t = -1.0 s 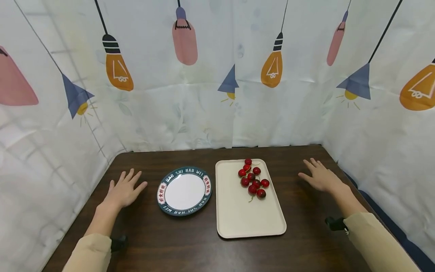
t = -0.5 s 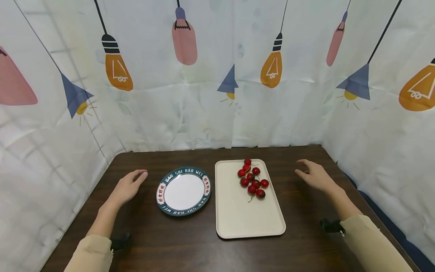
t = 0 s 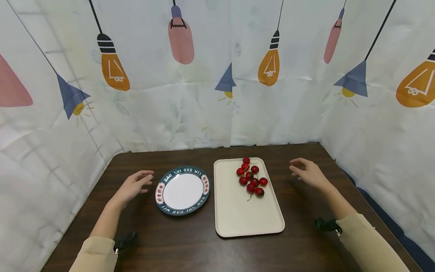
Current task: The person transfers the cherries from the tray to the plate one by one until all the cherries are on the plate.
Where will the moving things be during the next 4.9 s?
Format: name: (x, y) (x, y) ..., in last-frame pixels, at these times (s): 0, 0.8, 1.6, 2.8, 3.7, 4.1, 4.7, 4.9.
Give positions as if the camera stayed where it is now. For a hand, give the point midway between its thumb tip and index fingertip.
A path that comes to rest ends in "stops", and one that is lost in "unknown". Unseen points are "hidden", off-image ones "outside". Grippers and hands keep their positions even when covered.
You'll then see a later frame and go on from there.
red cherry: (263, 181) (263, 181) (263, 181) (263, 182) (262, 182) (264, 179) (260, 172) (255, 172)
left hand: (144, 175) (148, 182) (150, 187) stops
right hand: (286, 166) (268, 177) (261, 182) (256, 184) (254, 184) (257, 181) (252, 173) (246, 173)

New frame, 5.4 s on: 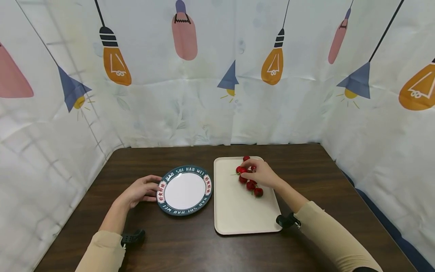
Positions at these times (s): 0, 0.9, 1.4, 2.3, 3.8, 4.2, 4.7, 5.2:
red cherry: (243, 172) (222, 177) (211, 179) (192, 187) (190, 199) stops
right hand: (235, 173) (212, 179) (201, 181) (182, 190) (205, 180) (215, 177) (229, 175) (240, 172)

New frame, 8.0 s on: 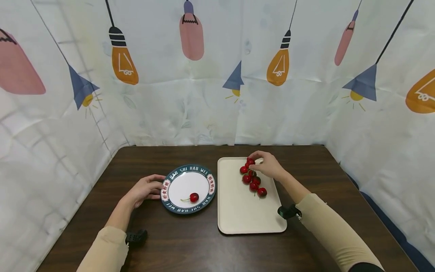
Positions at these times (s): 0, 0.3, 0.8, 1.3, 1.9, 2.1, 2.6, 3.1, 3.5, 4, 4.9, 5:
red cherry: (251, 162) (243, 164) (234, 169) (221, 174) (208, 183) (206, 185) (201, 189) stops
right hand: (243, 164) (236, 165) (225, 171) (211, 177) (199, 186) (196, 187) (194, 186) (203, 183) (212, 181) (225, 179) (247, 181) (249, 182)

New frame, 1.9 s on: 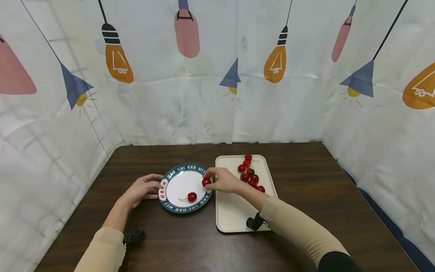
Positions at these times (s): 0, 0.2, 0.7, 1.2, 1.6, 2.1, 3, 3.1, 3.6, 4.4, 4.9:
red cherry: (206, 182) (204, 184) (199, 188) stops
right hand: (197, 185) (194, 186) (192, 185) (200, 182) (210, 179) (223, 178) (245, 179) (247, 180) (254, 186) (253, 193) (253, 193)

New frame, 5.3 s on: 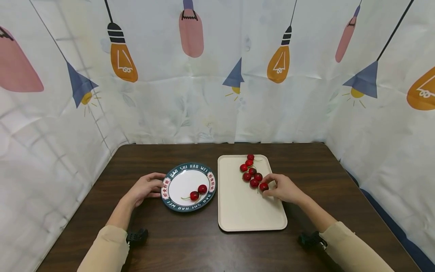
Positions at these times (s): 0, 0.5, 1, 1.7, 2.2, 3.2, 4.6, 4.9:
red cherry: (264, 187) (266, 181) (264, 178) (245, 177) (229, 181) (211, 185) (193, 190) (197, 191)
right hand: (257, 191) (259, 185) (257, 181) (237, 180) (222, 185) (202, 188) (184, 193) (185, 190)

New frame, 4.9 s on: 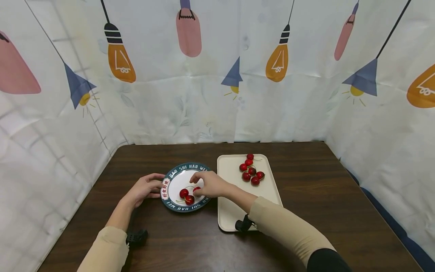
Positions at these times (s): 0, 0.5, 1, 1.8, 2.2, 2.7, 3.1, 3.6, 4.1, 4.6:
dark red cherry: (260, 175) (260, 175) (260, 175) (260, 175) (260, 175) (260, 175) (260, 175) (261, 174) (258, 168) (247, 166)
right hand: (184, 191) (193, 185) (209, 180) (239, 176) (252, 173) (255, 173) (253, 176) (253, 175) (250, 170) (241, 169)

